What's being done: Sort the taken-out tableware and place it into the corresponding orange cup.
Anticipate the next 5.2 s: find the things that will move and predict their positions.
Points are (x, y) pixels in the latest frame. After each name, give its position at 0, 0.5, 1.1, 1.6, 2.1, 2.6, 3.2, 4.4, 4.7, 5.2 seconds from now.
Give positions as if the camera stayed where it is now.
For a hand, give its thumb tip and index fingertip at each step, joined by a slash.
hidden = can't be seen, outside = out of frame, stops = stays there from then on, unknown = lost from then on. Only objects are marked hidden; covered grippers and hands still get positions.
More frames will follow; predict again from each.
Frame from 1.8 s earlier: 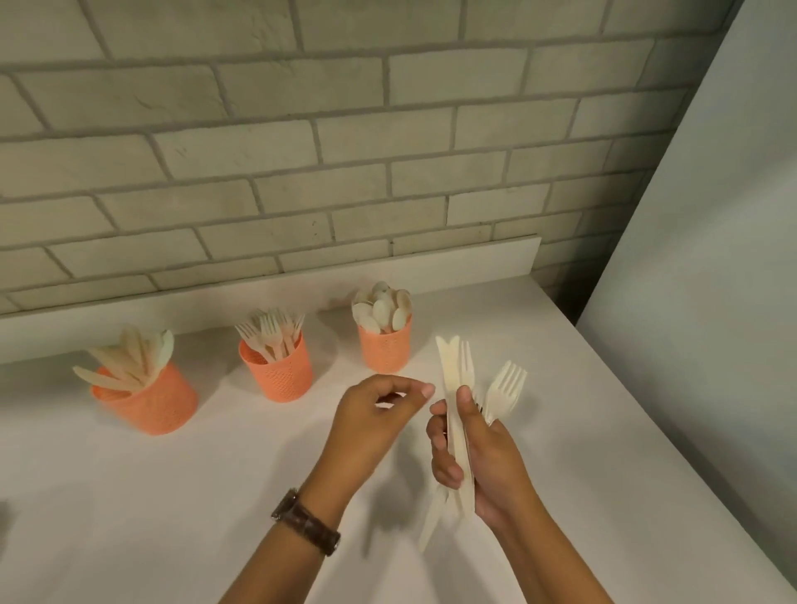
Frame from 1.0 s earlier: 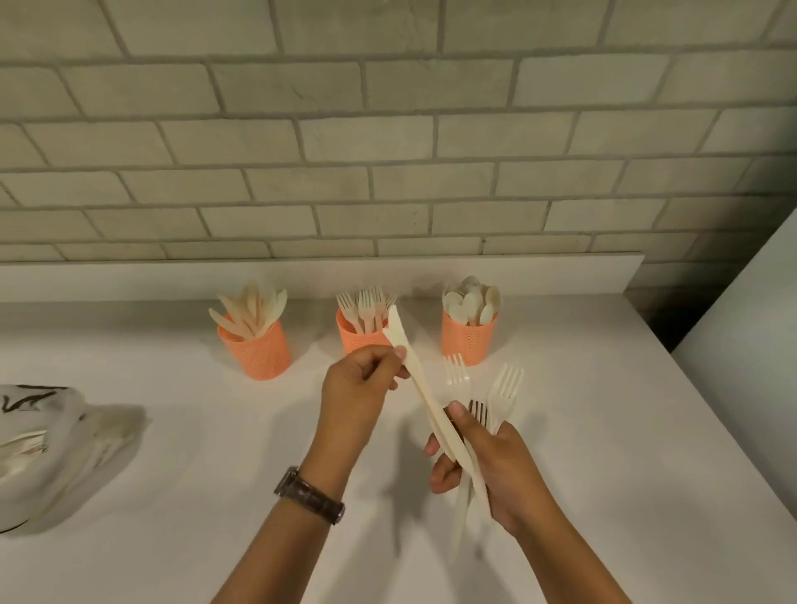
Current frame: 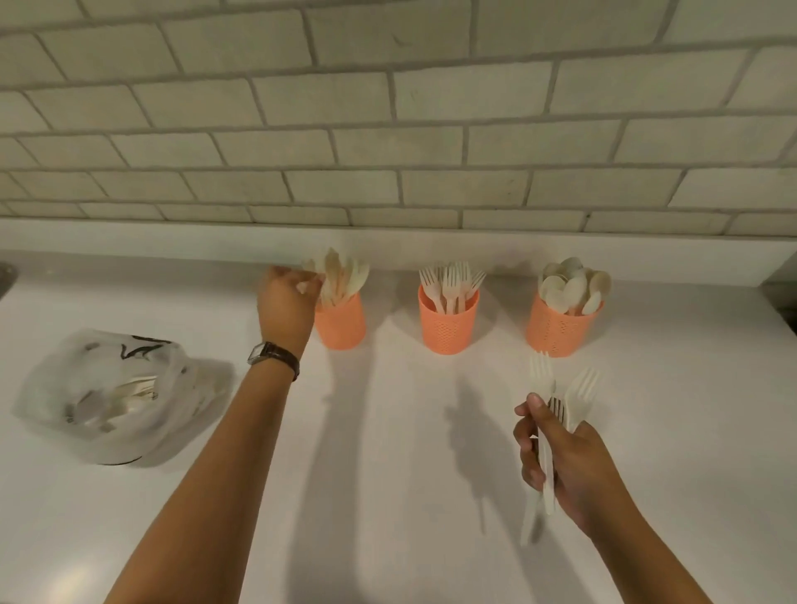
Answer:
white plastic fork: (544, 426) (557, 425) (519, 384) (440, 294) hidden hidden hidden hidden hidden hidden
bunch of white plastic forks: (563, 433) (584, 441) (588, 446) (594, 439) (575, 420) (472, 378) (476, 242) hidden hidden hidden
bunch of white plastic spoons: hidden hidden hidden hidden hidden hidden hidden (75, 402) (103, 405) (104, 401)
left hand: (321, 274)/(315, 275) (514, 378)/(502, 390) (516, 380)/(511, 371) (435, 275)/(427, 276) (457, 339)/(439, 313) (386, 350)/(381, 334) (274, 319)/(269, 300) (15, 401)/(10, 389) (68, 404)/(76, 369) (14, 412)/(22, 359)
right hand: (531, 395)/(510, 415) (561, 386)/(515, 397) (582, 389)/(558, 413) (596, 409)/(569, 391) (562, 431)/(534, 376) (506, 403)/(477, 350) (479, 227)/(468, 224) (155, 409)/(146, 394) (125, 412)/(121, 383) (145, 399)/(139, 392)

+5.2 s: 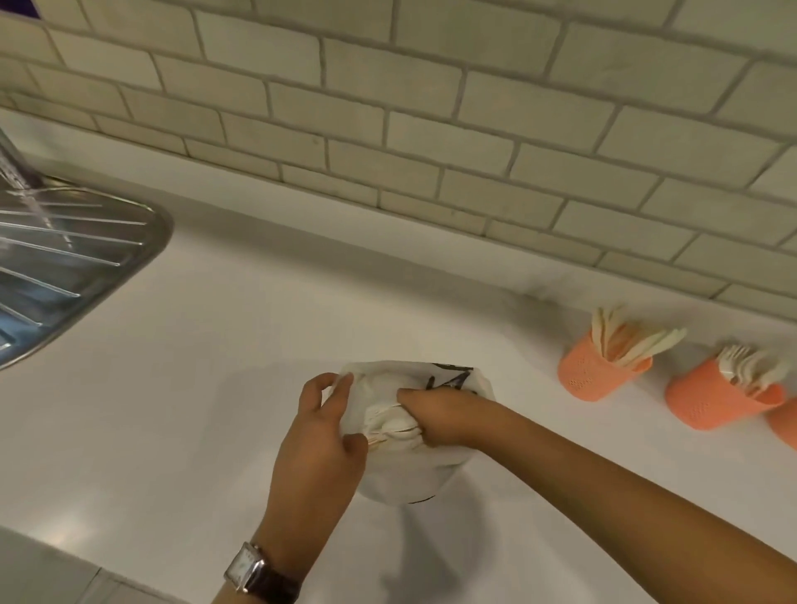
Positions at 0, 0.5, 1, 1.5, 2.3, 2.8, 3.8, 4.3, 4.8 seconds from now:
bunch of white plastic spoons: (396, 423) (423, 386) (498, 339) (639, 441) outside outside outside outside outside
cream plastic knives: hidden hidden (478, 303) (602, 393) outside (720, 314) hidden hidden hidden
white plastic fork: hidden hidden (471, 289) (594, 384) outside outside outside outside (759, 376)
left hand: (350, 431)/(349, 367) (339, 425)/(337, 369) (362, 429)/(354, 376) (535, 401)/(552, 391) outside (720, 317)/(727, 320) outside outside (763, 383)/(723, 357)
right hand: (424, 425)/(414, 414) (428, 400)/(407, 374) (475, 315)/(465, 307) (605, 415)/(616, 381) outside outside outside outside outside

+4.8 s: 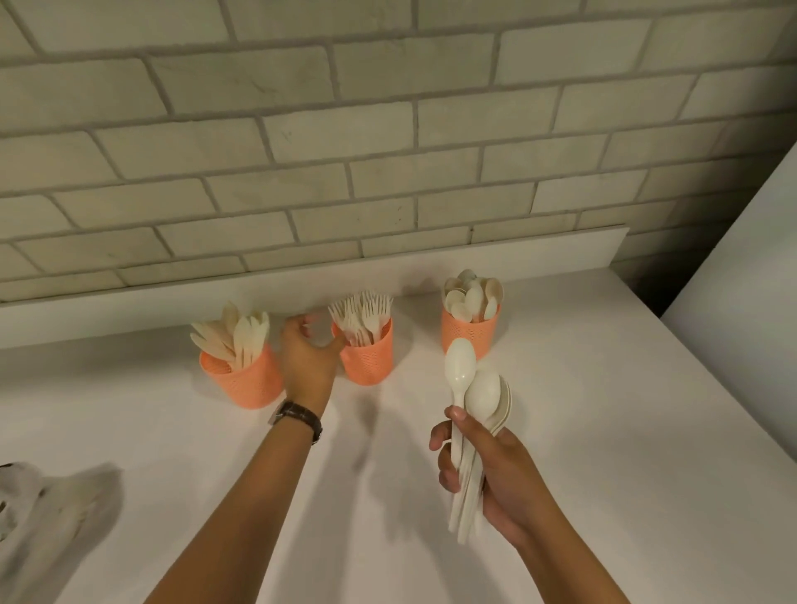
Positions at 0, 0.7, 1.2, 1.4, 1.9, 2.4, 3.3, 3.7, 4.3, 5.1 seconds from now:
bunch of white plastic spoons: (472, 430) (446, 420) (473, 439) (457, 448) (430, 444) (454, 433) (488, 435) (497, 424) (541, 316) (510, 261)
white plastic fork: hidden hidden (455, 418) (438, 433) (411, 425) (343, 315) (347, 327) hidden hidden hidden
left hand: (346, 330)/(315, 320) (392, 434)/(375, 405) (364, 399)/(373, 388) (418, 404)/(428, 393) (409, 408)/(426, 402) (268, 267)/(290, 258) (332, 326)/(338, 299) (325, 382)/(334, 358) (324, 379)/(336, 362) (321, 388)/(332, 369)
right hand: (447, 412)/(437, 425) (423, 436)/(452, 406) (415, 477)/(450, 419) (405, 485)/(444, 450) (396, 476)/(421, 435) (426, 445)/(442, 433) (444, 442)/(470, 438) (457, 429)/(479, 416) (508, 293)/(500, 305) (481, 254)/(488, 259)

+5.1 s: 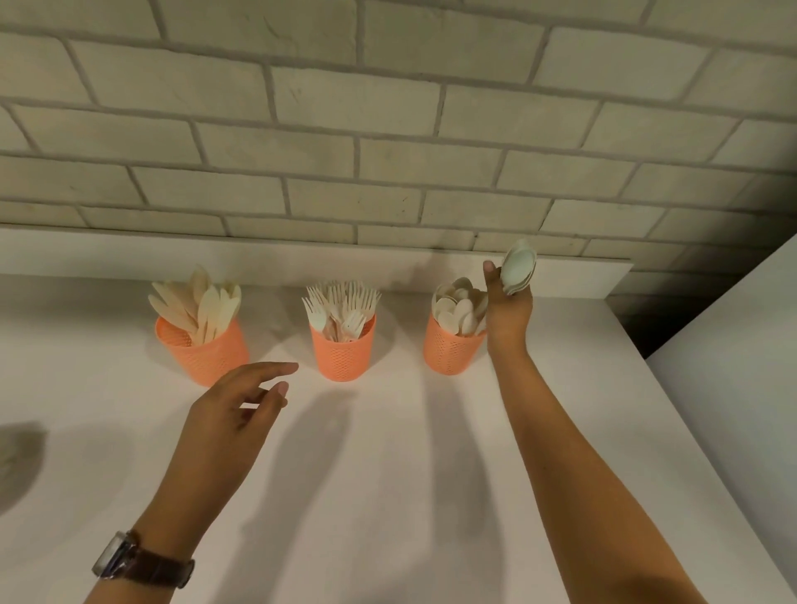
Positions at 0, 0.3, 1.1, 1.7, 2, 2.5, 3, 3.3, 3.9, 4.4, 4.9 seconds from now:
bunch of white plastic spoons: (512, 279) (484, 295) hidden hidden hidden hidden hidden hidden hidden hidden hidden
bunch of cream plastic knives: hidden hidden outside outside outside outside outside outside outside (106, 505) (371, 528)
pair of white plastic forks: hidden hidden hidden hidden hidden hidden hidden hidden outside (96, 516) (406, 520)
left hand: (284, 386)/(300, 367) (290, 386)/(309, 369) (5, 489)/(22, 477) outside outside outside outside outside outside outside (354, 552)/(365, 552)
right hand: (484, 266)/(489, 272) (453, 291)/(486, 265) (215, 440)/(214, 418) outside outside outside outside outside outside (24, 484)/(46, 469) (343, 506)/(319, 480)

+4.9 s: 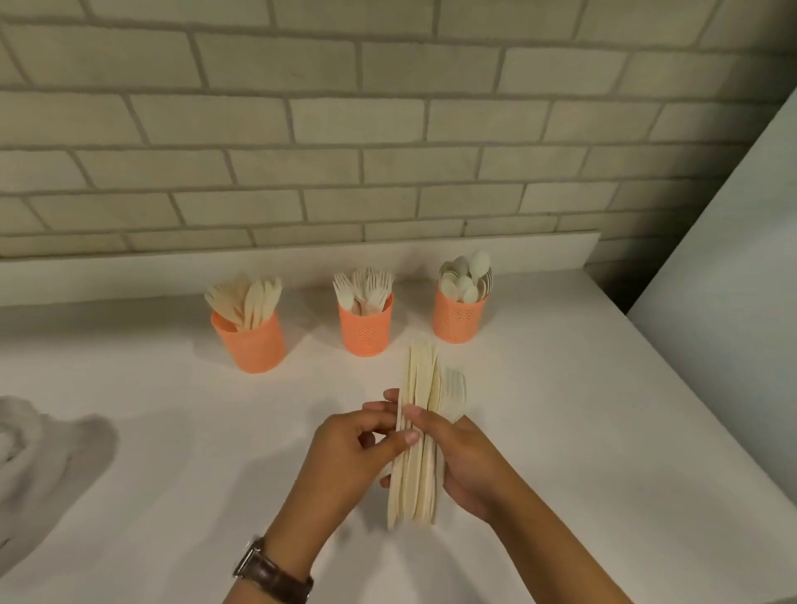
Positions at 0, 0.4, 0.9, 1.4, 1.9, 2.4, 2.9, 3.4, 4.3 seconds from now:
small bunch of cream plastic knives: (403, 442) (405, 402) (212, 269) (249, 300) hidden hidden hidden hidden hidden
cream plastic knives: hidden hidden hidden hidden (424, 392) (401, 396) (255, 277) (236, 297) hidden
bunch of cream plastic knives: (422, 433) (450, 406) (447, 392) (447, 391) (440, 402) (432, 408) (443, 399) (439, 392) (442, 398)
pair of white plastic forks: (451, 411) (471, 389) (466, 375) (465, 377) (459, 388) (452, 391) (464, 381) (462, 376) (456, 388)
left hand: (417, 435)/(425, 431) (408, 401)/(425, 400) (228, 281)/(239, 277) (260, 320)/(210, 305) (427, 399)/(424, 387) (407, 393)/(417, 387) (273, 292)/(271, 284) (262, 313)/(219, 298) (440, 410)/(451, 412)
right hand: (403, 405)/(380, 396) (430, 380)/(412, 398) (429, 369)/(429, 377) (430, 367)/(418, 375) (422, 371)/(402, 354) (418, 377)/(390, 388) (431, 370)/(416, 383) (426, 367)/(412, 378) (424, 371)/(399, 383)

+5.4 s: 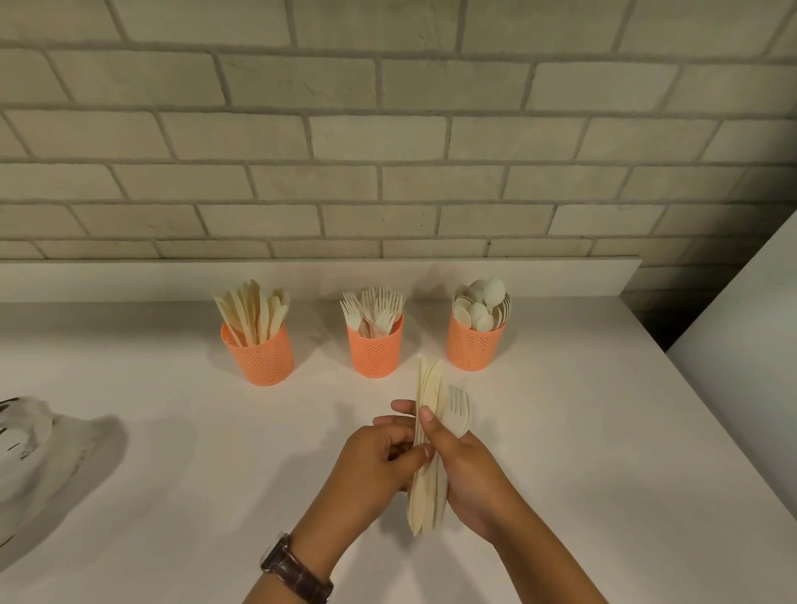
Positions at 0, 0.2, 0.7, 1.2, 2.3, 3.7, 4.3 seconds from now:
bunch of cream plastic knives: (425, 446) (420, 443) (342, 380) (226, 304) (229, 311) stops
pair of white plastic forks: (452, 430) (450, 430) (456, 440) (467, 437) (451, 443) (351, 299) (371, 270)
cream plastic knife: hidden hidden (432, 461) (451, 451) (434, 438) (510, 405) (512, 418)
left hand: (429, 444)/(436, 456) (422, 443)/(429, 455) (346, 382)/(358, 379) (239, 314)/(242, 321) (401, 406)/(406, 397) (322, 276)/(319, 268) (368, 235)/(368, 231)
right hand: (420, 409)/(390, 406) (419, 406)/(389, 402) (432, 397)/(406, 402) (436, 398)/(420, 413) (418, 425)/(405, 388) (506, 387)/(487, 364) (514, 395)/(492, 381)

